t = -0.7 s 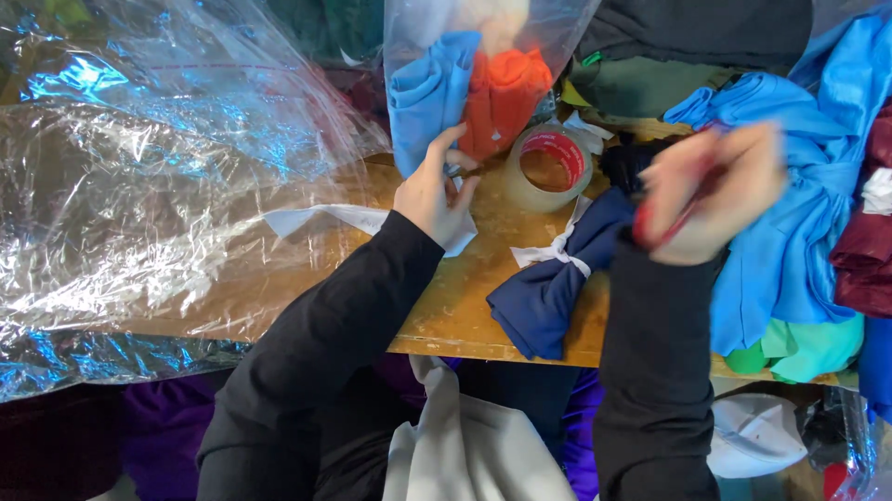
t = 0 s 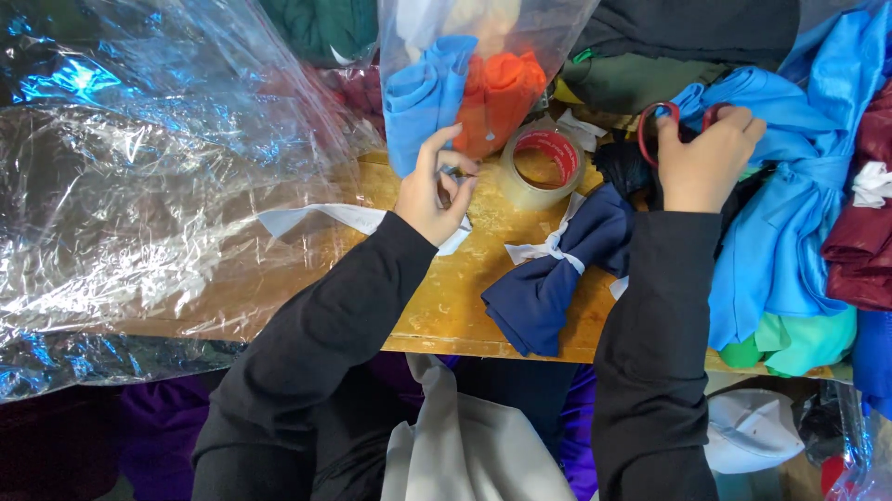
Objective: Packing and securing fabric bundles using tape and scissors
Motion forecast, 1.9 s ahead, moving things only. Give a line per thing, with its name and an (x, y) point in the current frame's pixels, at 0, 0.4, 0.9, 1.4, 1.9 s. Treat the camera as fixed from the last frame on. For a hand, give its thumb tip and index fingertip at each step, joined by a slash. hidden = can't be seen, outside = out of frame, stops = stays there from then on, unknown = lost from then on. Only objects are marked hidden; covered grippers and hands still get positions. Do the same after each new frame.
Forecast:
red-handled scissors: (683, 170) (655, 193) stops
piece of clear tape: (464, 168) (488, 164) (514, 164) (518, 151) (516, 173)
left hand: (471, 179)/(458, 130) (480, 191)/(456, 126) (470, 204)/(464, 135) (495, 213)/(473, 140) (483, 210)/(490, 166)
right hand: (665, 118)/(715, 119) (588, 126)/(585, 122) (524, 165)/(528, 164) (547, 156)/(551, 161) (544, 182)/(544, 182)

